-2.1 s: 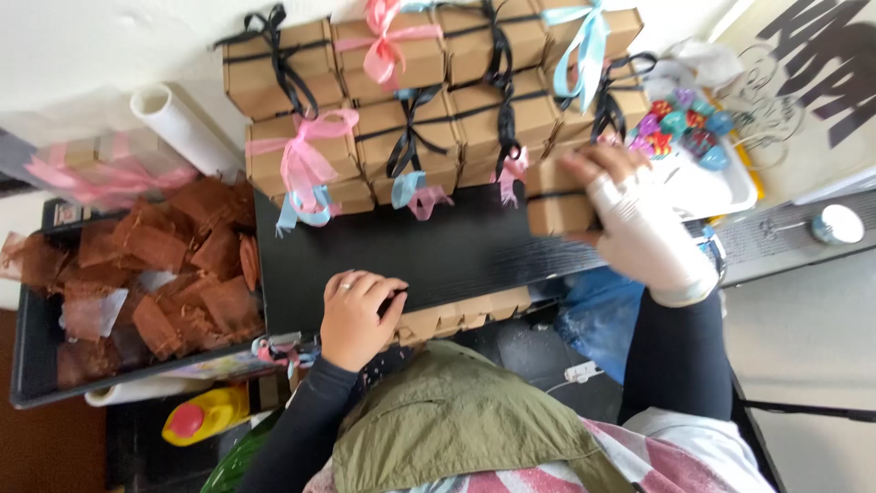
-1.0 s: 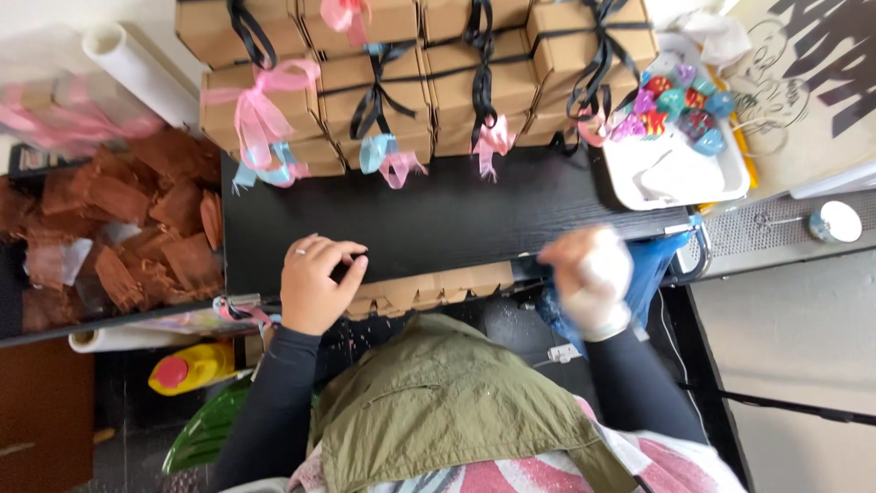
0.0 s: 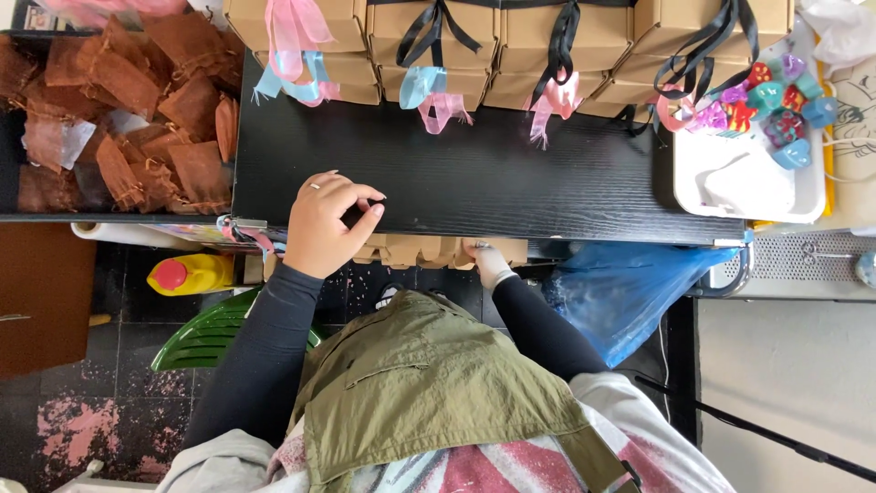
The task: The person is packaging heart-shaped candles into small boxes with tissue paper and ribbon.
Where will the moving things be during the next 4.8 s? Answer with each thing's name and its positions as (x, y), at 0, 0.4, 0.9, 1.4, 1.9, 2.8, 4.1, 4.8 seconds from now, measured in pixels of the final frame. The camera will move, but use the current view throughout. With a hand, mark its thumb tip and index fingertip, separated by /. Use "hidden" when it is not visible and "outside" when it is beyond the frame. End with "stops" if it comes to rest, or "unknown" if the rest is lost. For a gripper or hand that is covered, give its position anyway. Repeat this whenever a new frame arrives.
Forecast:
small cardboard box with hinged lid: (495, 252) (489, 259) (517, 278) (507, 266) (457, 146) stops
clump of blue, black and white shredded paper: hidden hidden hidden hidden hidden hidden (570, 284) (521, 289)
blue plastic bag: (630, 290) (630, 290) (630, 290) (630, 290) (612, 304) (622, 288) (626, 279) (611, 273)
left hand: (379, 206)/(377, 202) (379, 205)/(378, 203) (478, 335)/(488, 316) (440, 286)/(465, 264) (411, 187)/(405, 179) (521, 311)/(529, 297) (529, 318)/(529, 300) (516, 303)/(535, 273)
right hand: (465, 242)/(464, 248) (524, 252)/(504, 244) (548, 278)/(530, 267) (642, 328)/(584, 347) (625, 290)/(645, 292) (544, 295)/(544, 291) (574, 305)/(578, 279) (528, 291)/(532, 285)

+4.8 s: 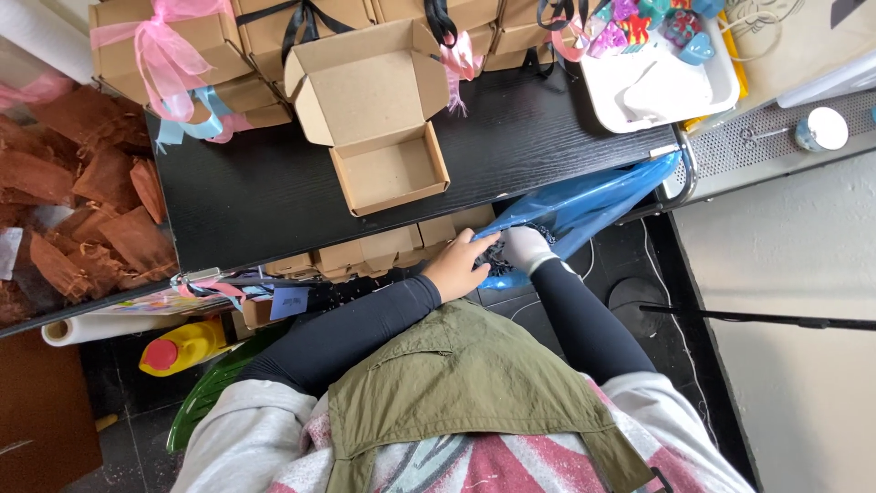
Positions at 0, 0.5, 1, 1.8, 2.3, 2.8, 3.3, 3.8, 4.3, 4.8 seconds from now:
clump of blue, black and white shredded paper: (498, 255) (504, 249) (575, 233) (525, 244) (538, 240) (580, 217) (570, 227) (590, 219) (569, 233) (617, 220)
blue plastic bag: (575, 212) (582, 211) (578, 215) (589, 211) (585, 205) (572, 210) (580, 206) (559, 211) (570, 208) (559, 220)
left hand: (487, 266)/(498, 232) (495, 269)/(488, 249) (491, 265)/(480, 260) (497, 265)/(496, 251) (501, 261)/(491, 254) (491, 263)/(494, 264) (506, 276)/(500, 231) (505, 263)/(499, 256) (506, 262)/(496, 261) (494, 261)/(491, 244)
right hand: (505, 254)/(508, 248) (502, 261)/(503, 243) (595, 213)/(583, 208) (579, 248)/(539, 231) (533, 247)/(533, 233) (580, 201)/(573, 207) (569, 216)/(559, 223) (604, 211)/(584, 206) (559, 236)/(553, 229) (630, 207)/(625, 210)

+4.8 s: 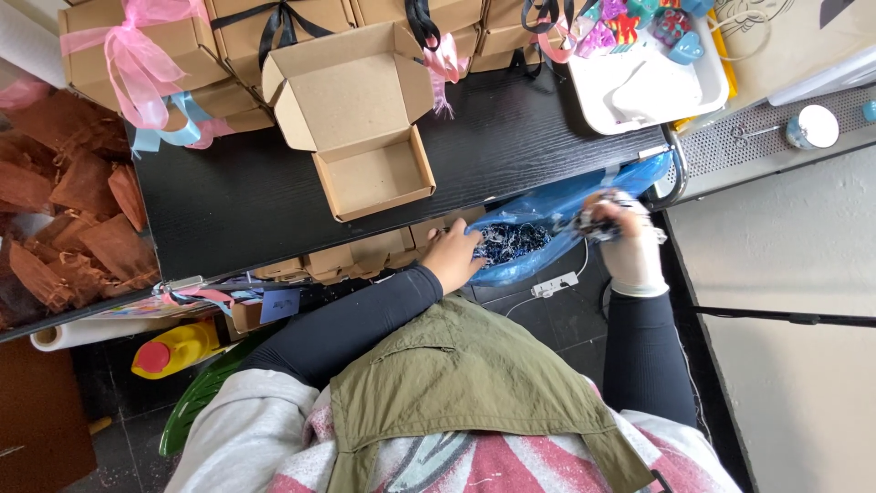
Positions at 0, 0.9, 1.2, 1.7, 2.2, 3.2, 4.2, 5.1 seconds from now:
clump of blue, black and white shredded paper: (605, 218) (437, 246) (396, 234) (366, 224) (367, 209) (371, 179) (367, 180) (387, 175)
blue plastic bag: (547, 219) (541, 237) stops
left hand: (484, 260)/(481, 244) (418, 201)/(446, 213) (383, 197)/(400, 180) (315, 201)/(375, 160) (358, 208)/(400, 195) (391, 179)/(384, 137) (366, 226)/(345, 195) (398, 231)/(375, 197)
right hand: (617, 205)/(613, 208) (441, 266)/(431, 248) (414, 305)/(408, 264) (373, 262)/(356, 242) (381, 239)/(362, 209) (415, 225)/(419, 191) (394, 228)/(401, 185) (403, 234)/(404, 185)

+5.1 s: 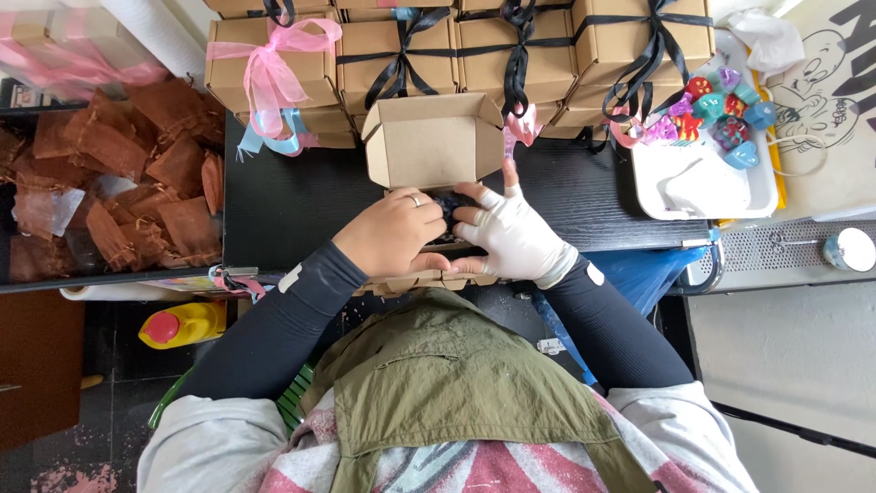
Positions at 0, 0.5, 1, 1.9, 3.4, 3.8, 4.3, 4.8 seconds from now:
pink heart-shaped candle: (660, 129) (660, 129) (660, 129) (660, 129) (660, 129) (666, 158) (502, 273) (489, 287)
white wiping cloth: (704, 185) (704, 185) (704, 185) (704, 185) hidden (689, 181) (529, 235) (480, 258)
left hand: (452, 269)/(433, 232) (437, 271)/(421, 230) (436, 267)/(411, 235) (418, 260)/(400, 256) (421, 257)/(407, 222) (409, 245)/(397, 223) (479, 282)/(495, 232) (463, 285)/(471, 245)
right hand: (451, 270)/(459, 225) (453, 264)/(458, 222) (459, 252)/(471, 227) (458, 265)/(474, 242) (656, 164)/(673, 137) (629, 175)/(676, 166) (478, 316)/(515, 248) (497, 305)/(509, 256)

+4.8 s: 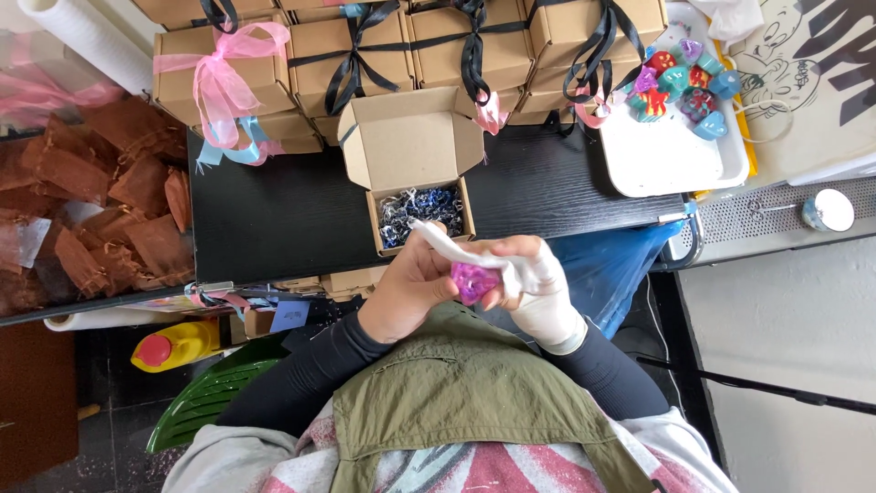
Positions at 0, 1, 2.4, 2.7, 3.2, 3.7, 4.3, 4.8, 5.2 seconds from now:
pink heart-shaped candle: (474, 281) (441, 251) (475, 284) (468, 305) (367, 226) (343, 214) stops
white wiping cloth: (465, 252) (463, 263) (466, 306) (482, 329) (599, 258) (662, 114) (669, 126) (655, 159) (648, 165)
left hand: (452, 281)/(459, 240) (469, 268)/(467, 227) (472, 315)/(490, 262) (459, 334)/(484, 289) (388, 257)/(355, 215) (354, 233)/(324, 204) (355, 231)/(325, 199) (358, 232)/(328, 200) (361, 234)/(311, 190)
right hand: (488, 297)/(496, 248) (463, 299)/(486, 296) (504, 284)/(447, 253) (493, 303)/(435, 284) (605, 210)/(590, 226) (679, 61)/(692, 34) (674, 86)/(687, 80) (639, 122)/(666, 98) (632, 126)/(654, 121)

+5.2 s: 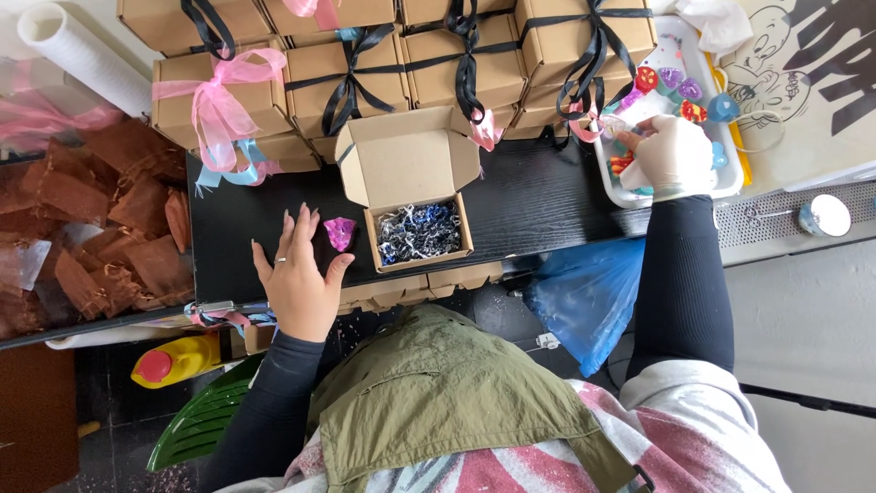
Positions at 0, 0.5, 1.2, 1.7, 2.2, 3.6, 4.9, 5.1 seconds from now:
white wiping cloth: (635, 175) (647, 175) (528, 304) (444, 263) (468, 243) (482, 317) (695, 139) (713, 156)
purple and teal heart-shaped candle: (643, 130) (632, 140) (492, 276) (473, 283) (458, 275) (471, 282) (311, 242) (312, 239)
blue heart-shaped candle: (723, 108) (723, 108) (723, 108) (723, 108) (723, 108) (723, 108) (745, 98) (726, 112)
left hand: (355, 252)/(305, 209) (347, 252)/(296, 209) (483, 294)/(489, 258) (454, 284)/(442, 250) (451, 283)/(453, 230) (465, 314)/(473, 267) (328, 255)/(304, 234) (326, 251)/(294, 226)
right hand: (619, 138)/(640, 132) (637, 136)/(651, 119) (522, 269)/(517, 245) (498, 301)/(472, 251) (494, 301)/(495, 287) (495, 278)/(450, 272) (727, 105)/(747, 84) (758, 90)/(729, 89)

